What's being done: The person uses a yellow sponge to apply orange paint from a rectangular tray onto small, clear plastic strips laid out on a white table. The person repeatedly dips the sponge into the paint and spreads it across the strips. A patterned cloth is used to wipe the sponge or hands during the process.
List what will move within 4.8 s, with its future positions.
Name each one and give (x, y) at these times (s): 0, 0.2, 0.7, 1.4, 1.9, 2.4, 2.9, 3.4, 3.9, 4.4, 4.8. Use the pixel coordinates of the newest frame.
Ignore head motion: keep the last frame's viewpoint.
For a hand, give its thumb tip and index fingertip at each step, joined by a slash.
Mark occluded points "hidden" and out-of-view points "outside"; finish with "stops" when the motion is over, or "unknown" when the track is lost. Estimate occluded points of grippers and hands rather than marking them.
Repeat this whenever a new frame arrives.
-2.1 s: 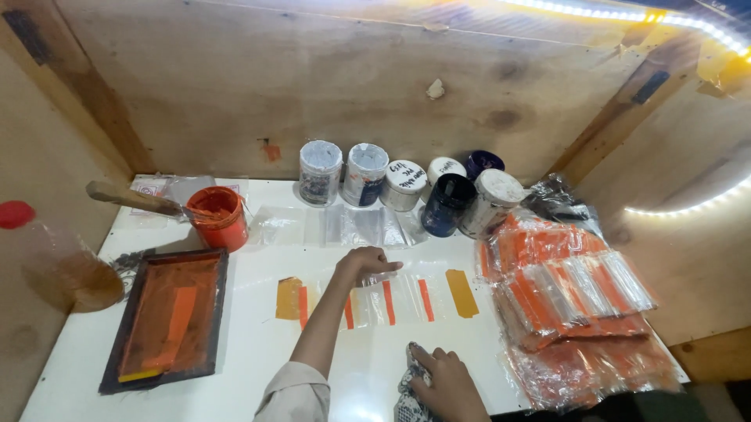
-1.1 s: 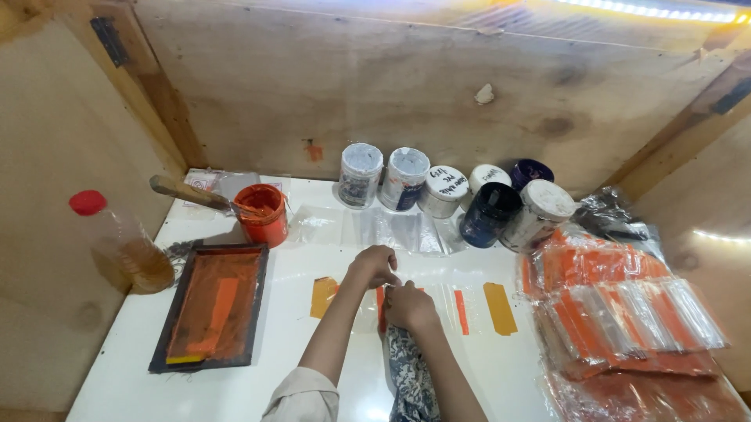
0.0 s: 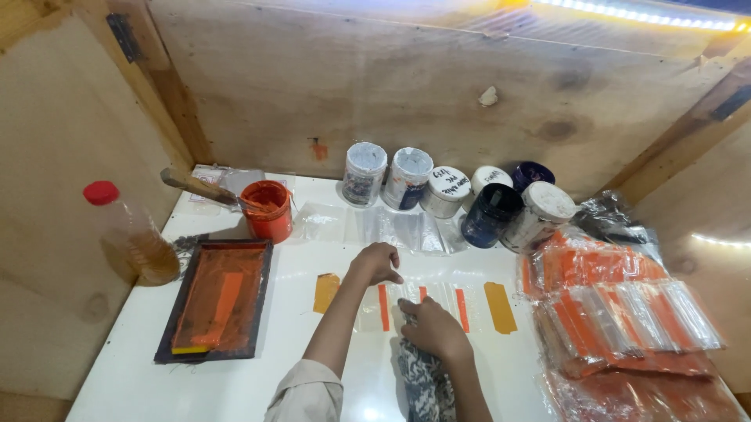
black and white patterned cloth: (424, 375) (413, 366) (411, 370) (408, 379) (414, 404) (406, 386) (390, 378) (402, 390) (410, 405) (359, 402) (469, 411)
left hand: (402, 282)/(394, 269) (401, 284)/(396, 270) (399, 281)/(395, 269) (401, 282)/(394, 269) (404, 276)/(396, 270) (367, 281)/(368, 264) (363, 286)/(366, 265) (362, 284)/(364, 265) (365, 278)/(371, 264) (394, 257)/(392, 254) (433, 396)/(409, 368)
right hand: (408, 327)/(400, 311) (394, 309)/(389, 292) (389, 317)/(393, 291) (394, 326)/(388, 306) (407, 380)/(402, 353) (399, 328)/(378, 305) (370, 313)/(366, 305) (376, 341)/(354, 330) (413, 392)/(401, 356) (361, 380)/(357, 336) (494, 372)/(511, 344)

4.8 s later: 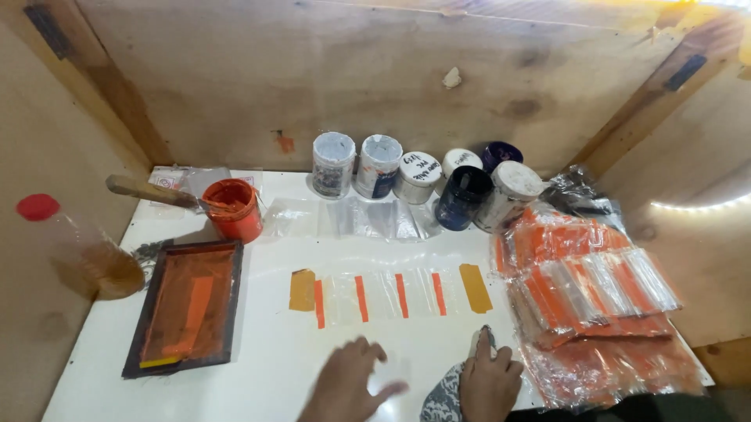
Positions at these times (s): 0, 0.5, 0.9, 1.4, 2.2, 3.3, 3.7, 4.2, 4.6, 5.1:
black and white patterned cloth: (446, 396) (438, 405) (366, 384) (372, 391) (378, 385) (381, 373) (381, 370) (379, 352) (365, 398) (366, 398)
left hand: (408, 389)/(385, 362) outside (358, 395)/(347, 395) (348, 361)/(336, 328) (352, 370)/(340, 328) (355, 371)/(342, 331) (357, 371)/(342, 332) (356, 375)/(334, 334) (308, 361)/(310, 331) (293, 357)/(305, 323)
right hand: (468, 357)/(483, 328) (453, 370)/(466, 336) (362, 365)/(359, 325) (347, 327)/(332, 316) (347, 330)/(331, 318) (344, 313)/(331, 295) (343, 300)/(330, 286) (353, 279)/(336, 271) (348, 360)/(329, 335) (348, 352)/(341, 327)

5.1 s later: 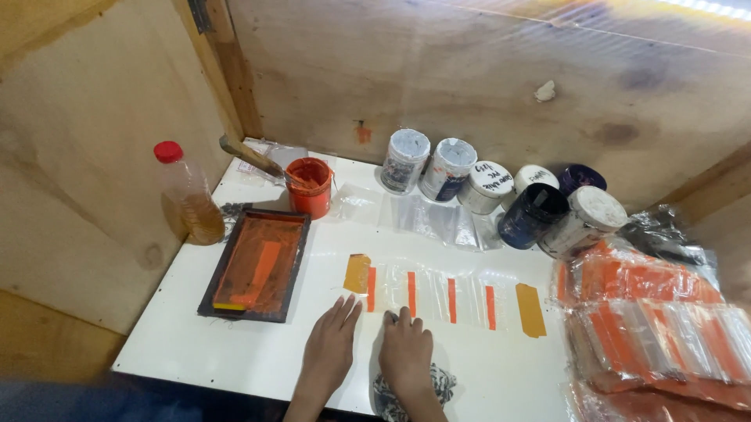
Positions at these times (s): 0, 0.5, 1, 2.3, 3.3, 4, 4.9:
black and white patterned cloth: (399, 393) (421, 388) (451, 403) (431, 402) (351, 348) stops
clear plastic strip with orange stripes: (433, 298) (433, 298) (433, 298) (433, 298) (429, 301) (429, 301) (622, 314)
left hand: (341, 333)/(358, 304) (346, 333)/(358, 303) (350, 330)/(356, 304) (436, 353)/(440, 326) (357, 268)/(360, 263) (358, 266)/(359, 265) (548, 266)/(543, 273)
right hand: (394, 341)/(391, 317) (381, 354)/(367, 318) (491, 358)/(479, 343) (453, 359)/(445, 341) (508, 295)/(506, 288) (511, 296)/(505, 294) outside

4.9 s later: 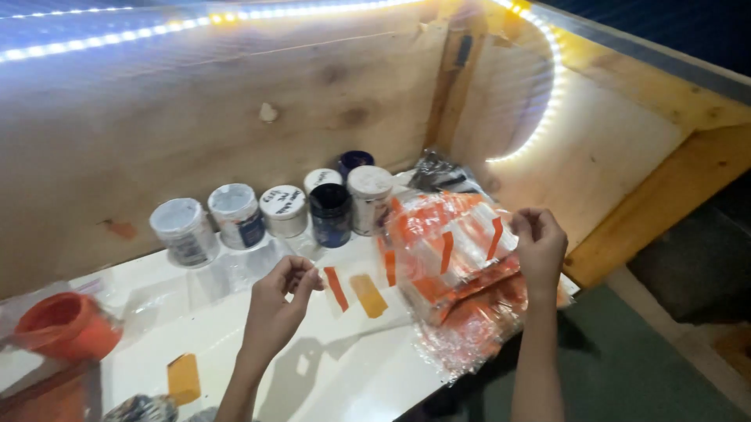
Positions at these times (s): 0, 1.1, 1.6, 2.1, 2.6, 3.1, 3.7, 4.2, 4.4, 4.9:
black and white patterned cloth: (147, 411) (147, 411) outside (215, 420) outside outside outside stops
clear plastic strip with orange stripes: (419, 260) (457, 251) stops
plain clear plastic strip: (199, 287) (199, 287) (199, 287) (199, 287) (213, 275) (220, 269) (260, 352) (281, 335) (282, 331) (274, 332)
left hand: (314, 272)/(315, 279) (389, 273)/(386, 269) (205, 419)/(186, 412) outside/(202, 421) outside outside/(202, 421) (293, 379)/(269, 346) (284, 381)/(267, 349) (283, 380)/(264, 346) (277, 379)/(241, 353)
right hand: (519, 217)/(517, 219) (509, 178)/(508, 168) (280, 264)/(272, 258) (190, 354)/(188, 346) (214, 311)/(208, 296) (222, 297)/(223, 281) (327, 358)/(315, 336) (331, 352)/(334, 316) (330, 352)/(335, 321) (335, 333)/(347, 300)

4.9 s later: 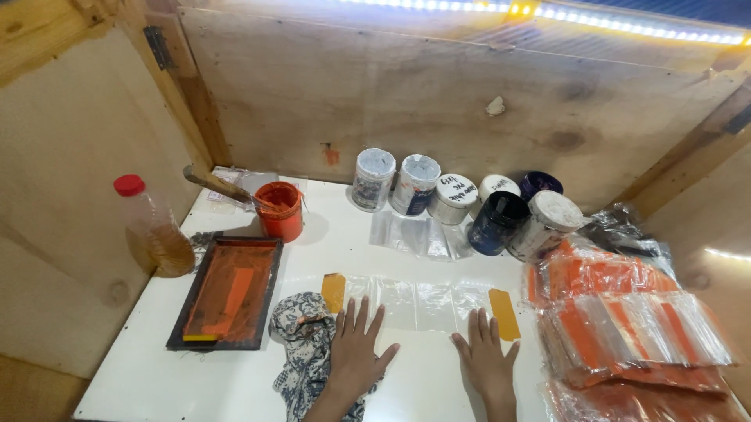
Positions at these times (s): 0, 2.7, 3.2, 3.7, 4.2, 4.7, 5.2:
black and white patterned cloth: (305, 352) hidden (234, 339) stops
dark-framed orange paint screen tray: (230, 292) (212, 320) (254, 299) (327, 302) (370, 307) (364, 304) (362, 306)
left hand: (398, 344)/(383, 306) (160, 351)/(149, 373) (204, 343)/(201, 352) (284, 329)/(280, 342) (337, 323)/(329, 342) (328, 322)/(318, 336) (326, 324)/(318, 338)

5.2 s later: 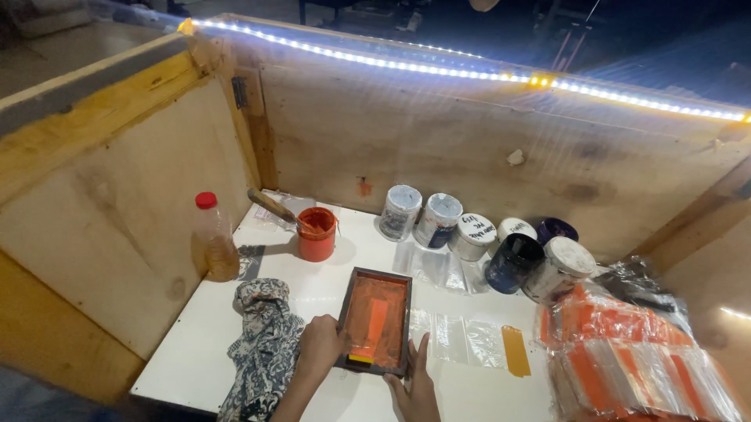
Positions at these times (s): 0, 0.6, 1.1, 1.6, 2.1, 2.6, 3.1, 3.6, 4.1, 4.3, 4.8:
yellow sponge squeegee: (361, 358) (361, 358) (359, 356) (388, 295) (378, 340) (381, 293) (367, 348) (373, 310) (376, 324) (379, 289) (372, 348)
left hand: (341, 333)/(334, 344) (352, 327)/(345, 293) (346, 370)/(351, 297) (344, 365)/(350, 295) (345, 369)/(349, 297) (339, 374)/(348, 300) (338, 373)/(349, 301) (344, 359)/(349, 307) (343, 367)/(349, 308) (334, 357)/(348, 304) (343, 364)/(350, 300)
right hand: (388, 372)/(430, 335) (381, 377)/(423, 335) (356, 368)/(363, 354) (393, 302)/(386, 294) (381, 359)/(380, 338) (379, 301)/(378, 298) (381, 362)/(369, 347) (372, 318)/(372, 315) (385, 335)/(376, 324) (384, 291)/(380, 288) (384, 361)/(375, 345)

